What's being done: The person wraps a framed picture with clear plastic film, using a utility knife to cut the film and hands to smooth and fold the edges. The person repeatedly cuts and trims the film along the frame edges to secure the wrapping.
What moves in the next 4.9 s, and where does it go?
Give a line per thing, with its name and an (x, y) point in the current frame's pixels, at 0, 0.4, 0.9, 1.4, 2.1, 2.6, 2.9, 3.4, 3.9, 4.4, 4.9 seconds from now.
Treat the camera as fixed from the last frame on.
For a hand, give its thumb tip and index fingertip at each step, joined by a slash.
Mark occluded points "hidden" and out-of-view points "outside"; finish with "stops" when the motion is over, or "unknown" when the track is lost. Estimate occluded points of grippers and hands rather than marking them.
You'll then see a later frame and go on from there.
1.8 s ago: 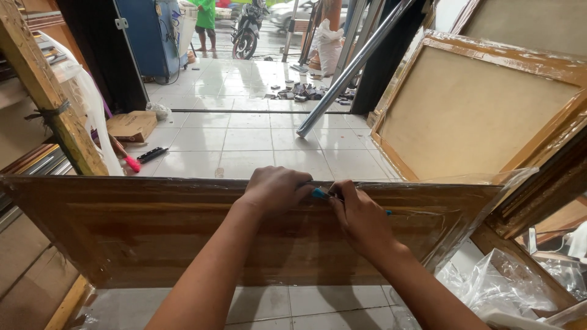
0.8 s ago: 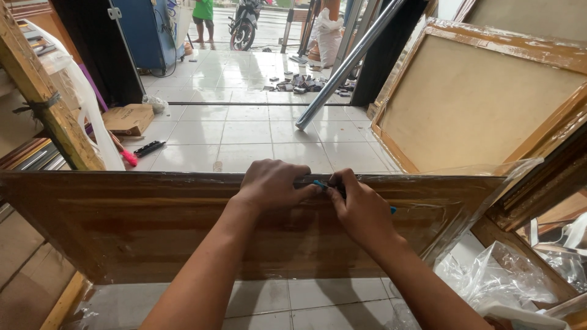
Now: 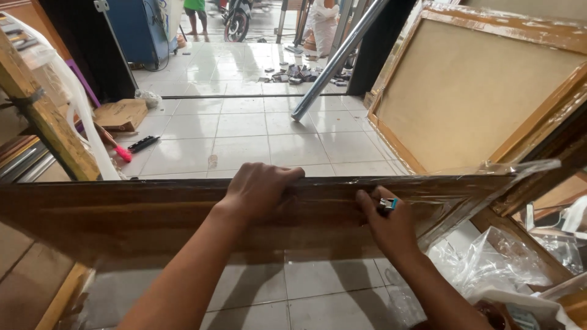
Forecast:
framed tulip picture wrapped in clear film: (255, 220) (260, 209) (255, 219) (260, 214) (260, 212) (270, 212) (294, 197) (299, 169) (295, 163) (287, 164) (293, 153)
blue and silver stapler: (386, 208) (360, 263) (349, 289) (345, 290) (355, 297) (358, 292) stops
left hand: (288, 199)/(296, 181) (272, 211)/(278, 214) (253, 252)/(268, 238) (323, 260)/(311, 273) (323, 243)/(327, 260) (327, 218)/(337, 239) (354, 178)/(360, 211) (382, 163)/(388, 147) (377, 154)/(382, 151) (388, 158)/(378, 150) (391, 143)/(392, 139)
right hand: (360, 195)/(367, 209) (358, 268)/(366, 264) (334, 286)/(351, 299) (359, 246)/(338, 268) (366, 261)/(368, 281) (370, 295)/(373, 291) (413, 225)/(410, 205) (422, 163)/(417, 153) (423, 165)/(419, 161) (406, 164)/(426, 163) (413, 150)/(412, 140)

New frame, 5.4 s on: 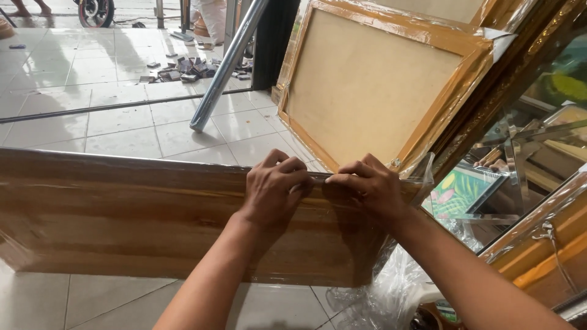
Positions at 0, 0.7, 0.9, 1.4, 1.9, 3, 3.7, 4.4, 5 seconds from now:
framed tulip picture wrapped in clear film: (182, 218) (191, 236) (199, 243) (188, 247) (178, 244) stops
blue and silver stapler: outside outside outside (312, 321) (351, 237) (374, 220) (375, 222) (362, 214) (369, 212)
left hand: (310, 185)/(305, 190) (317, 194)/(307, 188) (316, 200)/(301, 196) (322, 204)/(302, 200) (320, 202)/(309, 198) (323, 214)/(308, 201) (319, 197)/(308, 196) (320, 200)/(308, 194) (331, 217)/(310, 199)
right hand: (337, 187)/(330, 179) (310, 278)/(312, 275) outside (303, 307)/(292, 297) (327, 228)/(333, 231) (339, 213)/(343, 196) (369, 211)/(366, 209) (344, 212)/(346, 197) (342, 217)/(350, 205)

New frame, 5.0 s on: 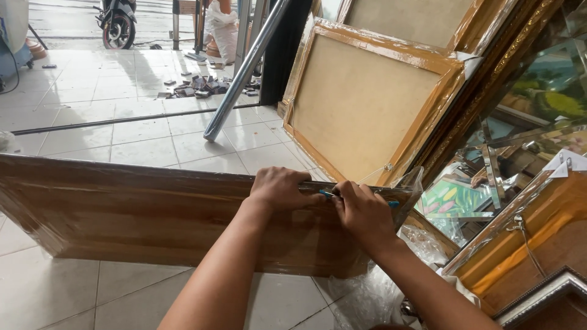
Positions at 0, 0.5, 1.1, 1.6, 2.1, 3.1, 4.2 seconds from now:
framed tulip picture wrapped in clear film: (202, 218) (202, 217) (200, 219) (201, 220) (203, 219) (201, 219) (211, 228)
blue and silver stapler: (358, 199) (359, 203) (355, 229) (347, 200) (353, 195) (355, 195) (324, 204)
left hand: (324, 198)/(309, 187) (321, 192)/(307, 188) (313, 182)/(305, 186) (316, 181)/(312, 180) (320, 193)/(313, 182) (318, 187)/(312, 182) (283, 192)/(279, 192)
right hand: (335, 201)/(341, 192) (335, 198)/(340, 195) (355, 184)/(345, 204) (329, 195)/(335, 182) (331, 196)/(338, 192) (331, 189)/(336, 188) (312, 203)/(307, 191)

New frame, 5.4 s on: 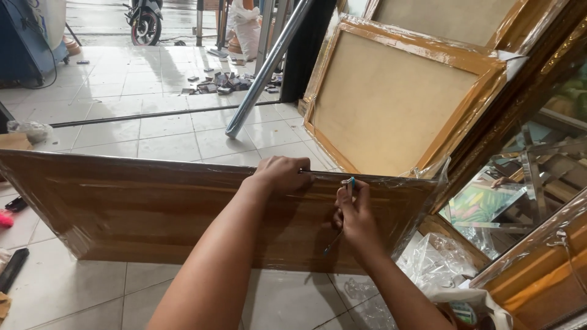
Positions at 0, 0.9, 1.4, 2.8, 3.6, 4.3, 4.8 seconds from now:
blue and silver stapler: (342, 215) (345, 199) (346, 195) (347, 224) (354, 201) stops
left hand: (311, 174)/(307, 174) (309, 179)/(311, 178) (307, 181)/(313, 174) (315, 183)/(308, 181) (316, 201)/(310, 184) (318, 192)/(311, 185) (319, 190)/(313, 185)
right hand: (344, 187)/(341, 185) (326, 192)/(330, 179) (326, 195)/(331, 189) (349, 194)/(338, 202) (331, 200)/(336, 191) (332, 196)/(336, 179) (332, 193)/(336, 177)

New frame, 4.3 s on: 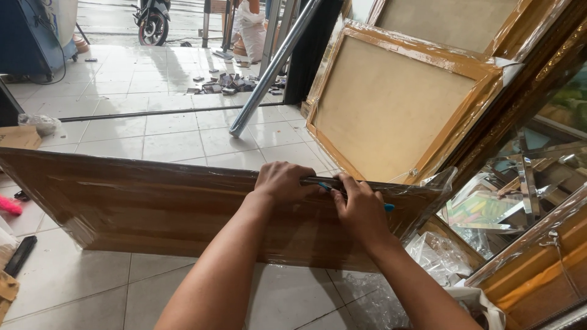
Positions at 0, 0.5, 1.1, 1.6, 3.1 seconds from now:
framed tulip picture wrapped in clear film: (229, 213) (230, 212) (229, 226) (212, 284) (207, 284)
blue and silver stapler: (356, 197) (357, 195) (362, 236) (341, 315) outside
left hand: (320, 187)/(314, 181) (321, 185)/(315, 181) (307, 216)/(306, 196) (185, 264)/(140, 308) (239, 307)/(248, 316)
right hand: (333, 192)/(337, 176) (334, 188)/(338, 174) (357, 213)/(352, 225) (338, 276)/(331, 285) (280, 327)/(276, 326)

